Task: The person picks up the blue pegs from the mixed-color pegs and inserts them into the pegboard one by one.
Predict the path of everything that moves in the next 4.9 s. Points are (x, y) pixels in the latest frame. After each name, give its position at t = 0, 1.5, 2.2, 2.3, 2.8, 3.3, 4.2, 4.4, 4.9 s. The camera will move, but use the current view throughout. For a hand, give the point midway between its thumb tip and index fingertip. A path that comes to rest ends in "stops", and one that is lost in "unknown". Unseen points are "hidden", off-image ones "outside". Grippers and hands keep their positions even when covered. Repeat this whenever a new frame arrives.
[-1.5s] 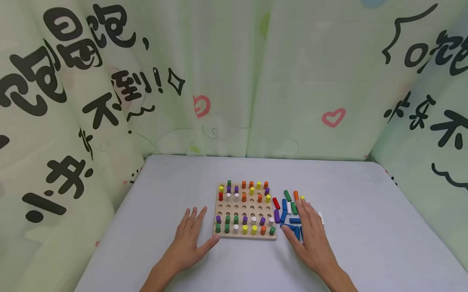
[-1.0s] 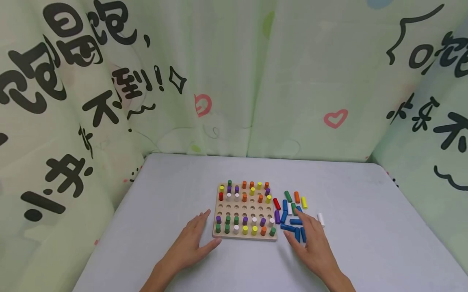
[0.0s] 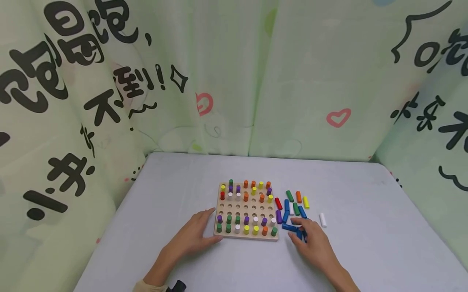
blue wooden peg: (290, 228) (289, 228) (290, 225) (290, 225) (289, 221) (281, 216) (267, 211) (264, 210) (258, 207)
right hand: (294, 225) (290, 225) (292, 223) (292, 222) (291, 217) (285, 212) (273, 209) (269, 207) (263, 206)

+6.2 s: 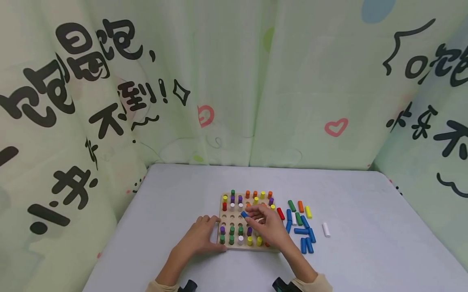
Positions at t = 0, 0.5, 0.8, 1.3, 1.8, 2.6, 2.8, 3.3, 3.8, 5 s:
blue wooden peg: (245, 215) (242, 214) (240, 214) (236, 213) (233, 213) (229, 212) (227, 213) stops
right hand: (252, 213) (249, 213) (246, 212) (243, 212) (240, 211) (237, 210) (236, 210) stops

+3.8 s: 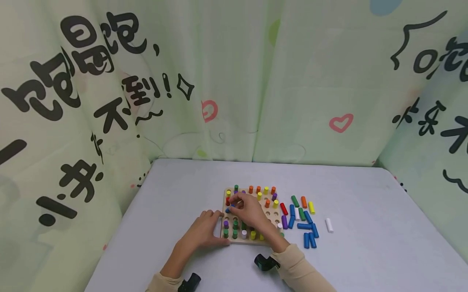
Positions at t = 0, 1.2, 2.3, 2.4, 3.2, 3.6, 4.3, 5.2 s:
right hand: (236, 204) (237, 206) (252, 213) (254, 213) (273, 211) (280, 210) (292, 214) (298, 220)

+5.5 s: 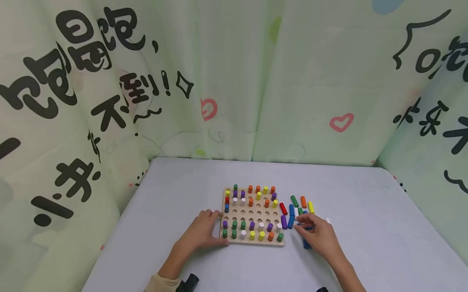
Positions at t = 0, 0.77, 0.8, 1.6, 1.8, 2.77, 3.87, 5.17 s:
blue wooden peg: (304, 226) (304, 224) (304, 224) (303, 224) (303, 223) (296, 218) (278, 215) (259, 216)
right hand: (300, 221) (304, 220) (304, 220) (302, 221) (302, 220) (296, 216) (280, 211) (263, 213)

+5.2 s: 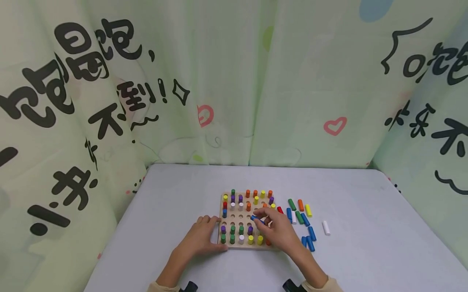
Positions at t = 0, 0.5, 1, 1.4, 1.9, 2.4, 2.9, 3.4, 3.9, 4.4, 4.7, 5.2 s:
blue wooden peg: (256, 219) (252, 218) (246, 218) (244, 217) (242, 218) (241, 221) (237, 215) (235, 214) stops
right hand: (260, 216) (256, 215) (251, 217) (248, 217) (246, 217) (244, 215) (243, 212) (241, 209) (241, 208) (245, 212) (250, 213) (259, 215)

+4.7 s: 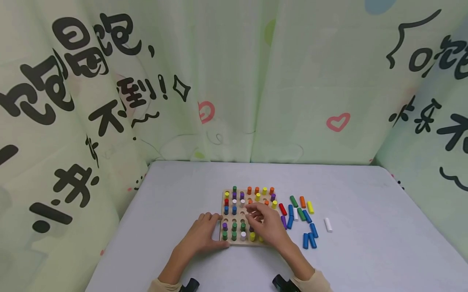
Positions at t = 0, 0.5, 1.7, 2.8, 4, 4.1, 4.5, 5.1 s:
right hand: (251, 210) (261, 212) (278, 215) (293, 216) stops

